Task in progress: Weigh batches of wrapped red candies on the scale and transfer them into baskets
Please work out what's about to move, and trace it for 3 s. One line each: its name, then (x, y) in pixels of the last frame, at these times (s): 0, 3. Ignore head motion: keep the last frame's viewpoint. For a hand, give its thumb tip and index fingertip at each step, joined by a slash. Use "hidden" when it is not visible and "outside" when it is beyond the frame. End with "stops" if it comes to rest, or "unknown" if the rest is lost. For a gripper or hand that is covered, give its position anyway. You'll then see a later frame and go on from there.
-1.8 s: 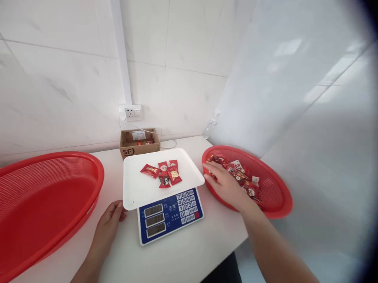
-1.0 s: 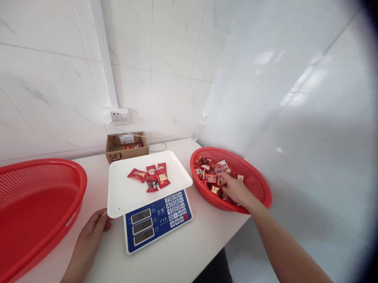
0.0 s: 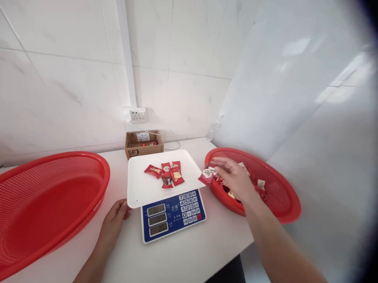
red candy with white round label: (207, 175) (153, 185)
right hand: (216, 168)/(213, 160) (216, 215)/(213, 211)

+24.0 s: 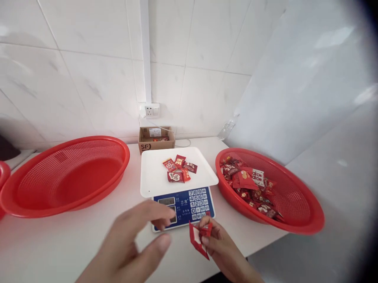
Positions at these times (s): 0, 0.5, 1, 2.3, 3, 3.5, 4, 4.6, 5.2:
red perforated plastic basket: (68, 175) (68, 175) (68, 175) (68, 175) (68, 175) (68, 175) (78, 180) (83, 177) (85, 178)
red and white candy packet: (200, 238) (187, 264) (200, 265) (192, 266) (196, 254) (187, 255) stops
right hand: (202, 237)/(203, 229) outside/(179, 272) (199, 267)/(193, 259) (191, 260)/(193, 258) (191, 261)/(190, 267) (180, 261)/(189, 263) (180, 263)/(188, 263) (180, 263)/(190, 265) (180, 266)/(190, 265)

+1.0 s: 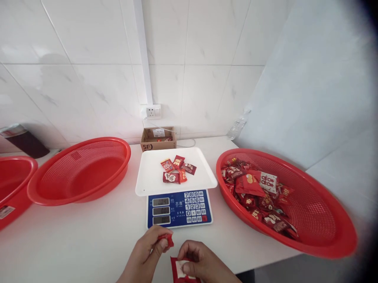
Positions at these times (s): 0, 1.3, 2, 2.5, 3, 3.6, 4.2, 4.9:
red and white candy packet: (184, 270) (177, 270) (182, 259) (174, 257) stops
left hand: (167, 238)/(172, 238) (179, 254)/(174, 258) (180, 253)/(170, 270) (105, 193)/(101, 185) (122, 187)/(124, 179) (129, 183)/(128, 174) (168, 180)/(185, 175) (175, 180)/(188, 172)
right hand: (182, 272)/(180, 263) (176, 264)/(181, 262) (175, 264)/(177, 270) (166, 263)/(177, 266) (165, 264)/(176, 266) (166, 265)/(178, 268) (165, 267)/(178, 269) (168, 268)/(179, 268)

